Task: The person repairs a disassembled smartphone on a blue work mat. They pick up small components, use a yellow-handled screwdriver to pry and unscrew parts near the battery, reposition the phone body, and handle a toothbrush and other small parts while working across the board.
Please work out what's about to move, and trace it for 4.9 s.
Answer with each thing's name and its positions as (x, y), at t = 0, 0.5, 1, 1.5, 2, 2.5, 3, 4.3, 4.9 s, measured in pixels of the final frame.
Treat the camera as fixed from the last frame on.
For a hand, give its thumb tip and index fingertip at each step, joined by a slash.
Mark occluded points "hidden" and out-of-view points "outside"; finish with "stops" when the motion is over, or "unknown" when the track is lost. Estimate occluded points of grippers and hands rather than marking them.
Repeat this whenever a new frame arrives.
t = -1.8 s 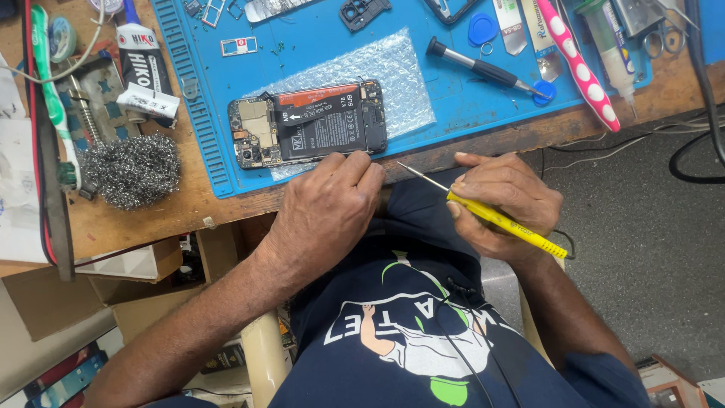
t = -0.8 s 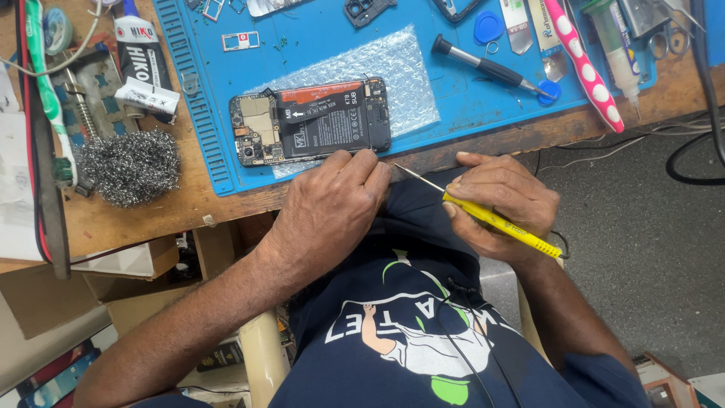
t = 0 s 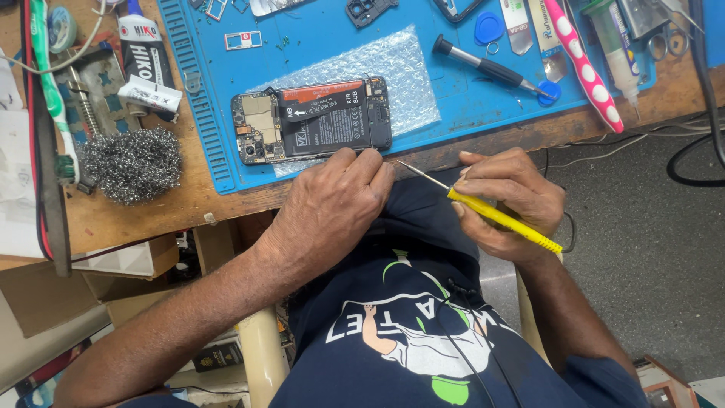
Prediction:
yellow-handled soldering iron: (492, 213) (487, 215) (486, 213) (495, 207) (521, 187) (510, 144) (495, 145) (509, 7) (510, 10)
left hand: (369, 189)/(367, 184) (370, 188)/(368, 180) (366, 185)/(364, 182) (368, 186)/(363, 184) (348, 160)/(344, 154) (348, 96)/(334, 93) (346, 107)/(345, 93) (353, 105)/(341, 101) (353, 108)/(341, 104)
right hand: (453, 198)/(459, 184) (448, 197)/(454, 186) (450, 196)/(454, 186) (456, 193)/(462, 179) (488, 173)/(492, 160) (479, 130)/(488, 114) (451, 130)/(469, 110) (450, 38)/(451, 53) (451, 42)/(452, 57)

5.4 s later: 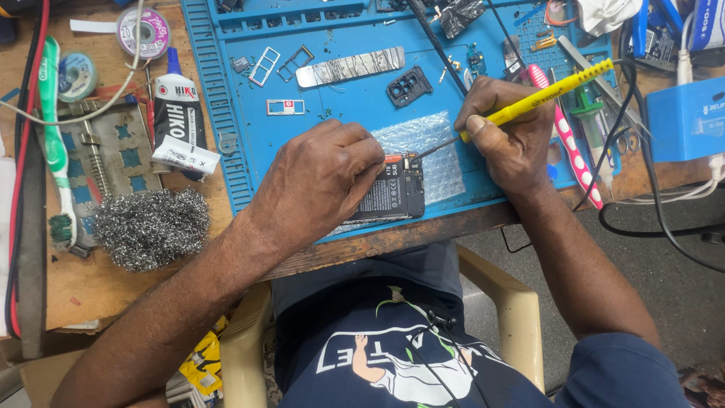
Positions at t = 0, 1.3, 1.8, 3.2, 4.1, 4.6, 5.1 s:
yellow-handled soldering iron: (523, 107) (528, 112) (571, 133) (529, 168) (530, 170) (536, 171) (555, 169)
left hand: (380, 171)/(370, 167) (380, 177)/(371, 171) (383, 179)/(375, 175) (385, 181)/(375, 176) (385, 184)/(375, 176) (383, 183)/(374, 177) (381, 191)/(373, 187)
right hand: (472, 122)/(467, 132) (475, 128)/(470, 137) (512, 132)/(501, 136) (473, 162)/(471, 161) (474, 163)/(471, 163) (483, 163)/(480, 163) (498, 157)/(491, 160)

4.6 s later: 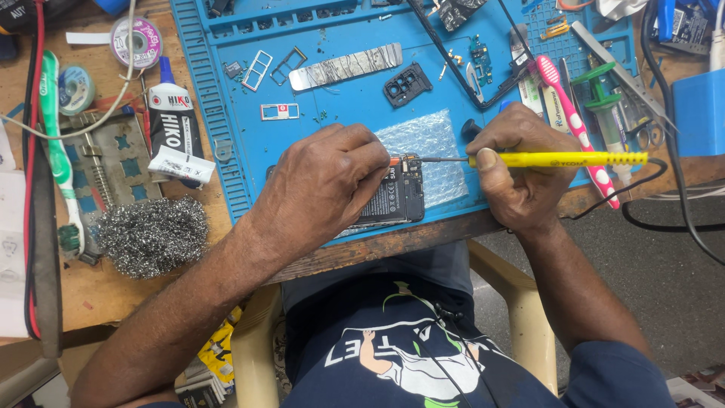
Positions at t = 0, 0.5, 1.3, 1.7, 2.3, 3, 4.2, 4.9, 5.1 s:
yellow-handled soldering iron: (538, 160) (557, 158) (583, 163) (560, 246) (285, 293) (566, 209) (529, 194) (536, 197) (534, 180)
left hand: (385, 175)/(376, 169) (383, 182)/(376, 179) (383, 180)/(377, 175) (239, 138)/(227, 133) (163, 193)/(154, 186) (362, 216)/(359, 208) (371, 181)/(374, 172) (366, 181)/(370, 173) (369, 180)/(376, 169)
right hand: (484, 153)/(482, 153) (499, 147)/(493, 149) (525, 153)/(519, 146) (523, 219)/(533, 213) (241, 289)/(224, 271) (526, 192)/(534, 171) (488, 177)/(500, 161) (489, 178)/(494, 167) (485, 165)/(489, 158)

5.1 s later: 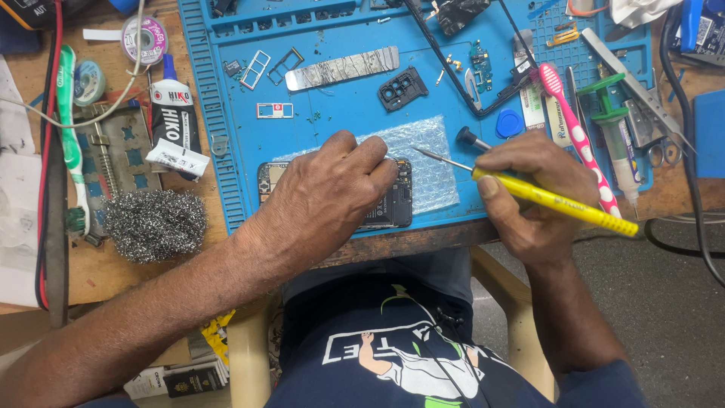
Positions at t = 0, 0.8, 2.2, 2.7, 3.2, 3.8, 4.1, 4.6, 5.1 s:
yellow-handled soldering iron: (537, 196) (581, 109) (463, 61) (463, 62) (461, 63) (461, 61) (460, 61) (472, 54) (463, 61)
right hand: (484, 175)/(489, 169) (515, 121)/(512, 105) (432, 77)/(433, 98) (431, 77)/(433, 97) (429, 78)/(430, 97) (430, 78)/(431, 97) (427, 77)/(429, 97) (443, 65)/(443, 89) (433, 75)/(433, 93)

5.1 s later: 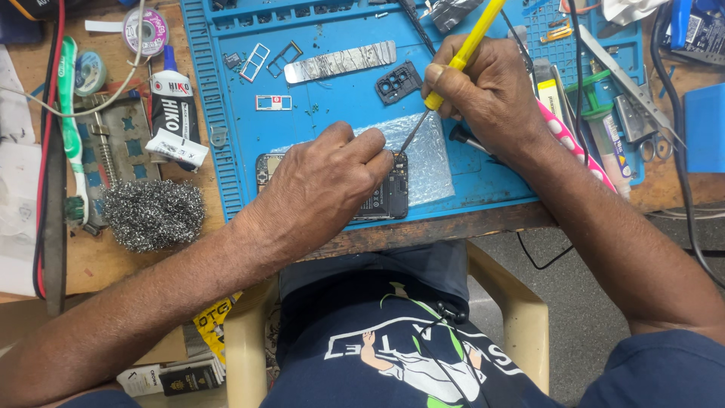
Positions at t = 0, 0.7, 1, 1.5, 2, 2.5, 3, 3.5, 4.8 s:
yellow-handled soldering iron: (461, 59) (461, 60) (461, 59) (466, 57) (564, 188) (500, 237) (503, 234) (497, 232) (493, 229)
right hand: (432, 72)/(432, 90) (430, 73)/(430, 91) (430, 73)/(431, 91) (438, 67)/(439, 88) (507, 168)/(509, 150) (463, 205)/(465, 196) (461, 202)/(464, 191) (456, 203)/(456, 193) (451, 201)/(453, 192)

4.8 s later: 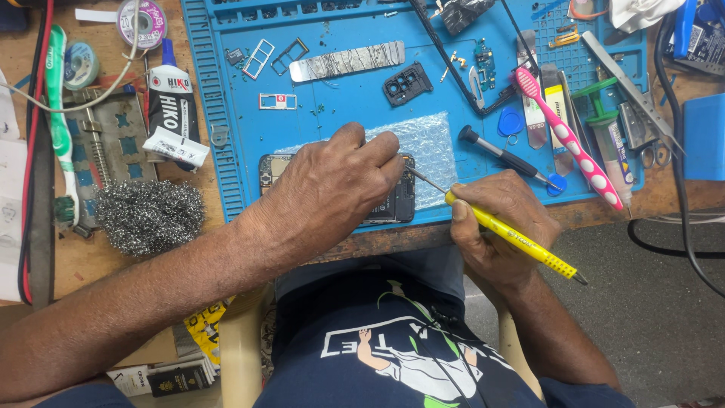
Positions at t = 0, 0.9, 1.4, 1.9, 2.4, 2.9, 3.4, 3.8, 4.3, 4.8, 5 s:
yellow-handled soldering iron: (498, 228) (500, 229) (526, 214) (527, 218) (549, 196) (531, 195) (527, 192) (582, 185) outside outside outside
left hand: (366, 180)/(369, 170) (367, 178)/(370, 171) (367, 171)/(371, 165) (365, 169)/(353, 164) (359, 185)/(385, 164) (359, 183)/(384, 162) (363, 184)/(385, 162) (363, 181)/(386, 161) (335, 184)/(368, 158) (319, 167)/(346, 144) (335, 176)/(360, 148)
right hand: (456, 200)/(458, 191) (459, 200)/(460, 191) (485, 190)/(485, 178) (488, 195)/(490, 182) (509, 179)/(501, 172) (491, 177)/(485, 175) (486, 176)/(480, 174) (555, 172)/(542, 166) outside outside outside

